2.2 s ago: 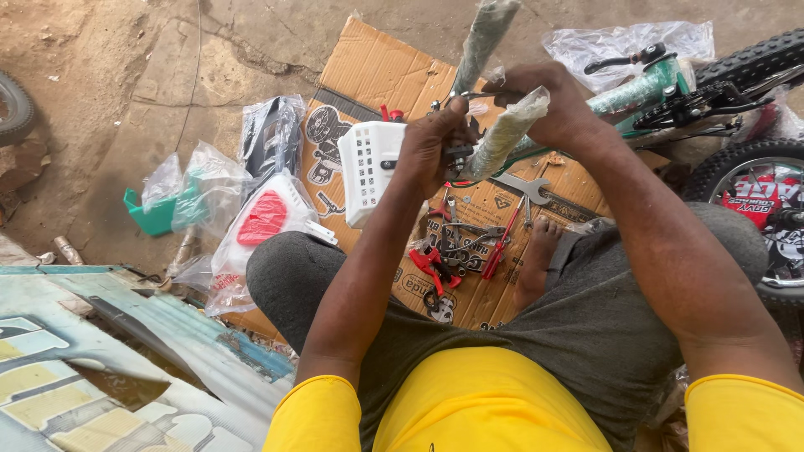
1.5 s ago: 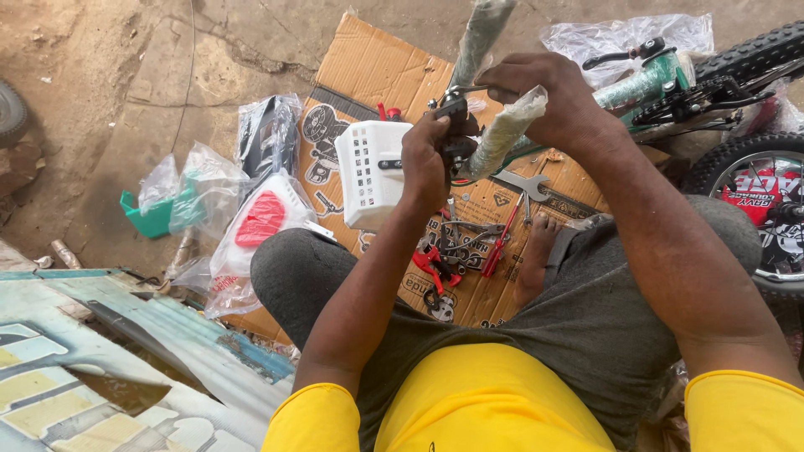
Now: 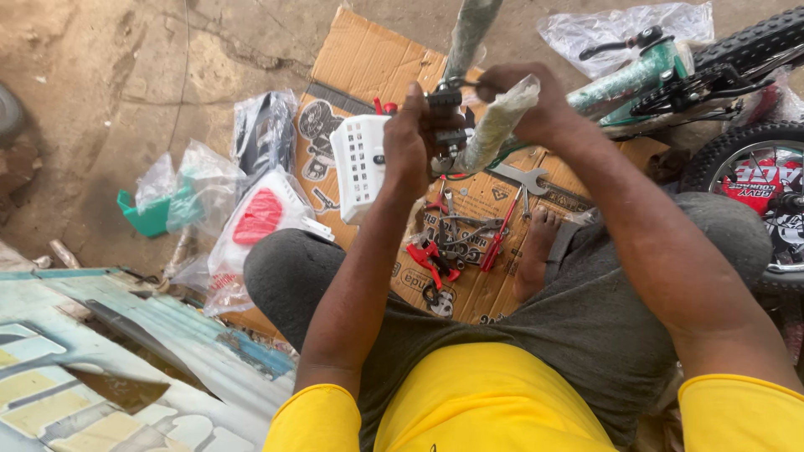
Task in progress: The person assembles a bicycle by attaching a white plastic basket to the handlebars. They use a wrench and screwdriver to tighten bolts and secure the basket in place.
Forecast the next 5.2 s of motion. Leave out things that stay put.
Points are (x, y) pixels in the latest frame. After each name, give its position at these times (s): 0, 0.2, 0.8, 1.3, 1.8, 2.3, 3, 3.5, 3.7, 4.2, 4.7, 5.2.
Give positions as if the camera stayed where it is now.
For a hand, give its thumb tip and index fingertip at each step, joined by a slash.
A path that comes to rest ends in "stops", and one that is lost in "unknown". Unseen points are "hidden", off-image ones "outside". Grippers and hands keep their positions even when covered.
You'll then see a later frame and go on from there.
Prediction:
small silver wrench: (470, 83) (470, 96) (351, 28) (372, 32) (390, 35) (406, 37) (388, 17) outside outside (396, 16) (380, 44) (388, 2)
black brake caliper: (446, 116) (431, 114) (376, 91) (373, 89) (384, 89) (409, 59) (400, 55) stops
green bicycle with wrapped fork: (603, 95) (595, 90) (474, 75) (437, 73) (446, 61) (465, 27) (454, 25) (458, 28) (452, 28) (452, 22) (441, 24) (453, 20)
white plastic basket: (364, 167) (350, 166) (297, 149) (293, 140) (302, 135) (329, 96) (317, 97) stops
left hand: (410, 89)/(448, 104) (381, 93)/(404, 107) (374, 90)/(400, 92) (382, 93)/(390, 95) (395, 96)/(399, 89) (422, 69)/(425, 66) (420, 68)/(370, 45) (422, 72)/(402, 67) (417, 71)/(408, 59) (414, 69)/(417, 60) (413, 67)/(415, 54) (416, 70)/(419, 64)
right hand: (479, 94)/(477, 89) (498, 115)/(492, 96) (362, 7)/(374, 14) (372, 53)/(371, 43) (391, 41)/(386, 39) (394, 17)/(394, 23) outside/(377, 0) (394, 6)/outside outside (399, 10)/(385, 15) (361, 39)/(352, 41) outside

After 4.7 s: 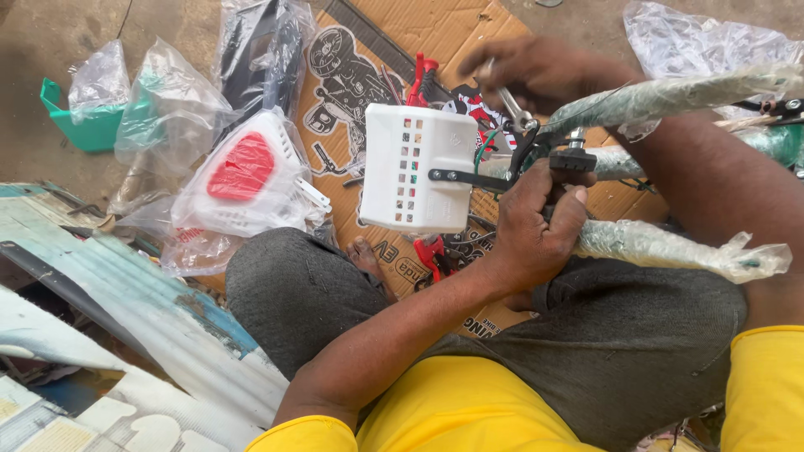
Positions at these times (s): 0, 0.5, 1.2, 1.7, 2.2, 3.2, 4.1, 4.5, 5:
small silver wrench: (505, 95) (552, 66) (572, 82) (573, 86) (570, 88) (513, 95) (521, 105) (529, 96) (578, 106)
black brake caliper: (558, 163) (558, 168) (565, 168) (567, 169) (568, 165) (563, 177) (577, 181) stops
green bicycle with wrapped fork: (641, 161) (661, 164) (679, 166) (681, 168) (688, 164) (681, 177) (785, 190) (795, 188) (731, 201)
white plastic basket: (418, 168) (418, 173) (429, 174) (429, 176) (426, 173) (427, 184) (453, 199) (450, 199) (439, 201)
left hand: (576, 193)/(583, 175) (579, 199)/(580, 185) (586, 199)/(586, 180) (589, 202)/(586, 182) (590, 199)/(588, 178) (572, 178)/(595, 174) (573, 169)/(603, 181) (577, 164)/(599, 202) (568, 167)/(592, 192)
right hand: (485, 85)/(466, 74) (564, 40)/(555, 47) (577, 80)/(545, 48) (581, 84)/(556, 67) (581, 95)/(546, 77) (495, 79)/(473, 77) (512, 91)/(489, 78) (522, 83)/(501, 64) (616, 96)/(582, 81)

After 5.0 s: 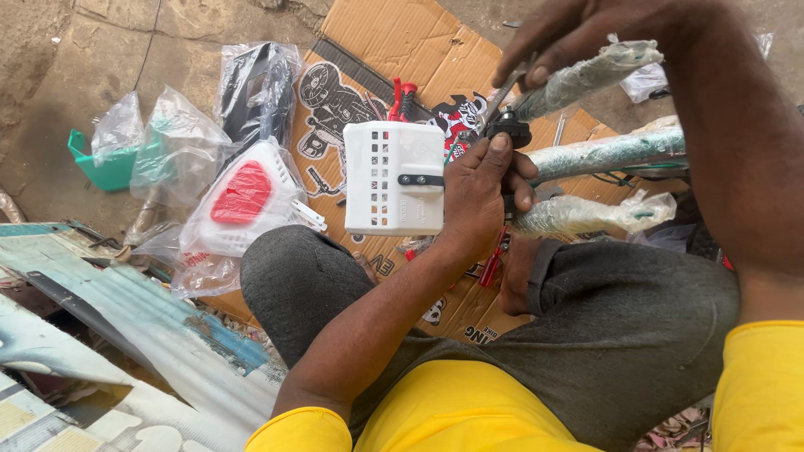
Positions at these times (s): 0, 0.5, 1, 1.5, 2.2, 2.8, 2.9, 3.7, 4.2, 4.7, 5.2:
small silver wrench: (505, 88) (480, 99) (477, 87) (531, 102) (606, 122) (551, 186) (540, 198) (486, 261) hidden hidden hidden
black brake caliper: (507, 146) (494, 148) (490, 151) (487, 151) (470, 190) (489, 165) (490, 164) (484, 183) (483, 177) stops
green bicycle with wrapped fork: (634, 151) (611, 154) (593, 158) (601, 155) (624, 224) (684, 206) (704, 196) (672, 215) (677, 214) (678, 207) (684, 204)
white plastic basket: (394, 177) (386, 179) (382, 180) (383, 180) (348, 227) (391, 207) (400, 204) (391, 226) (375, 225) (364, 213) (366, 218)
left hand: (498, 137)/(526, 160) (531, 183)/(530, 161) (528, 183)/(528, 168) (517, 182)/(528, 169) (409, 175)/(414, 162) (480, 191)/(469, 189) (484, 189)/(476, 184) (469, 192)/(467, 201) (472, 196)/(461, 183) stops
right hand: (533, 74)/(506, 67) (507, 93)/(486, 90) (479, 41)/(464, 52) (507, 83)/(464, 63) (600, 120)/(596, 99) (530, 173)/(542, 169) (539, 169)/(552, 166) (478, 284)/(481, 283) (507, 190)/(501, 196) (510, 209)/(510, 203) (508, 203)/(492, 194)

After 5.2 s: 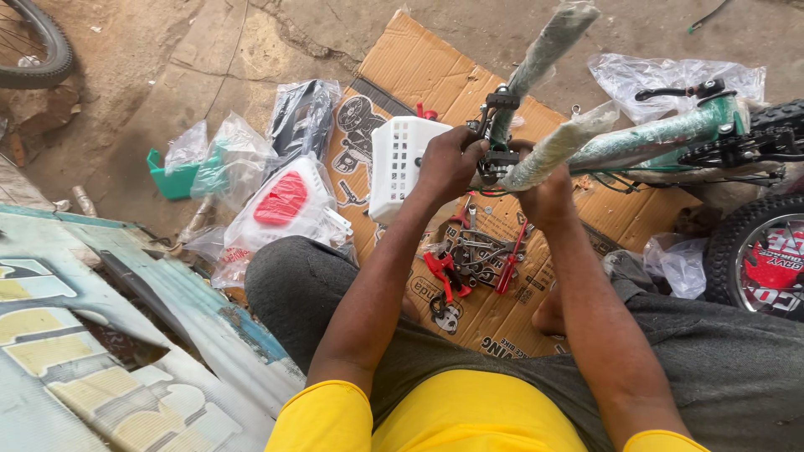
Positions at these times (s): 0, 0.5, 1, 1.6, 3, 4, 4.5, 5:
black brake caliper: (494, 131) (493, 132) (492, 131) (492, 133) (481, 134) (476, 140) stops
green bicycle with wrapped fork: (653, 138) (651, 141) (647, 143) (644, 143) (636, 155) (629, 158) (628, 160) (638, 152)
left hand: (485, 143)/(477, 143) (482, 143)/(467, 125) (497, 139)/(473, 111) (489, 136)/(479, 119) (482, 141)/(466, 120) (478, 145)/(465, 123) (473, 146)/(464, 133) (479, 137)/(468, 114)
right hand: (515, 154)/(503, 151) (521, 154)/(500, 151) (511, 134)/(506, 147) (513, 154)/(506, 159) (514, 155)/(506, 156) (509, 170)/(499, 174) (456, 190)/(455, 199) (447, 179)/(446, 191)

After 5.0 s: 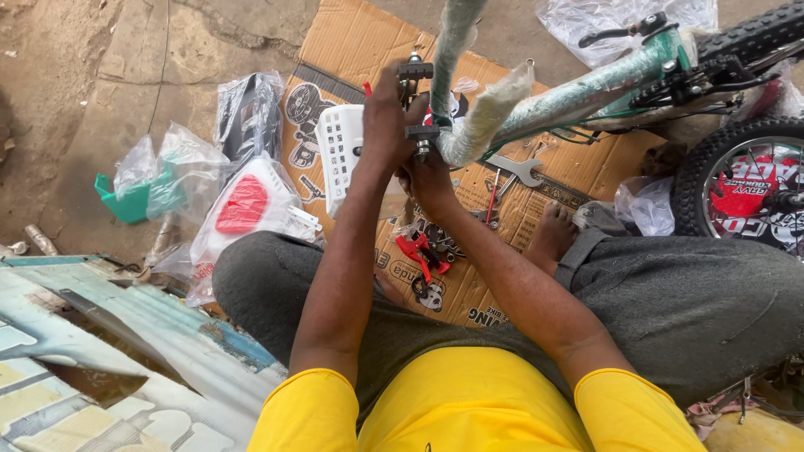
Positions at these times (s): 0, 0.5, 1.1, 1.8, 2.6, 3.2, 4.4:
black brake caliper: (415, 100) (413, 95) (392, 88) (357, 116) (386, 111) (386, 103) (405, 106)
left hand: (423, 98)/(407, 74) (421, 89)/(411, 82) (413, 85)/(408, 77) (386, 90)/(390, 85) (384, 88)/(384, 90) (391, 81)/(387, 91) (394, 87)/(395, 81)
right hand: (401, 149)/(403, 162) (398, 149)/(401, 161) (400, 143)/(398, 151) (396, 142)/(400, 129) (393, 139)/(399, 132) (383, 138)/(390, 132) (388, 144)/(386, 145)

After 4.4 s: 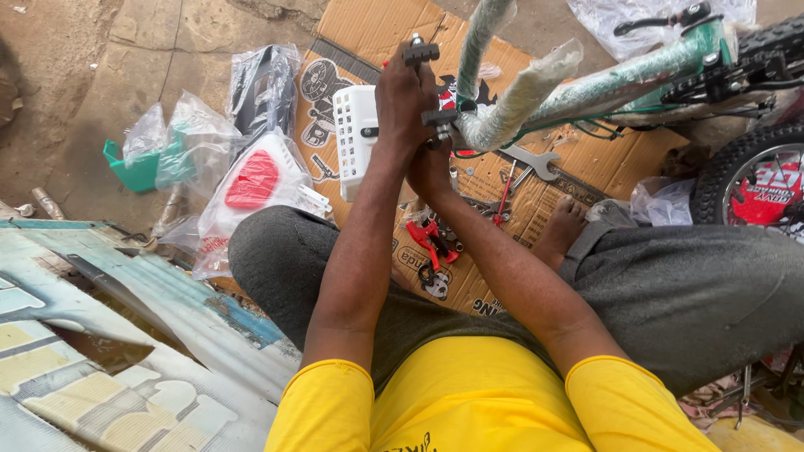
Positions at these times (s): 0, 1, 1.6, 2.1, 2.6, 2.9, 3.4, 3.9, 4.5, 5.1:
black brake caliper: (430, 85) (434, 89) (432, 89) (439, 80) (443, 82) (441, 80) (464, 82) (449, 86) (444, 76) hidden
green bicycle with wrapped fork: (622, 85) (617, 75) (634, 72) (623, 67) (600, 60) (607, 54) (618, 55) (663, 52) (667, 40) (594, 114)
white plastic basket: (364, 138) (357, 137) (366, 138) (362, 132) (353, 125) (353, 122) (362, 120) (395, 105) (419, 81) (427, 146)
left hand: (420, 65)/(422, 59) (421, 64)/(420, 58) (419, 64)/(419, 63) (431, 62)/(431, 55) (429, 59)/(429, 50) (430, 57)/(428, 53) (461, 53)/(454, 46) (484, 60)/(466, 58) (491, 55)/(473, 44) (387, 98)/(395, 62)
right hand: (408, 124)/(406, 126) (407, 132)/(406, 127) (420, 140)/(416, 142) (408, 139)/(418, 136) (438, 122)/(417, 120) (438, 122)/(417, 123) (425, 130)/(423, 126) (520, 90)/(519, 86) (509, 64)/(512, 62) (541, 108)/(544, 102)

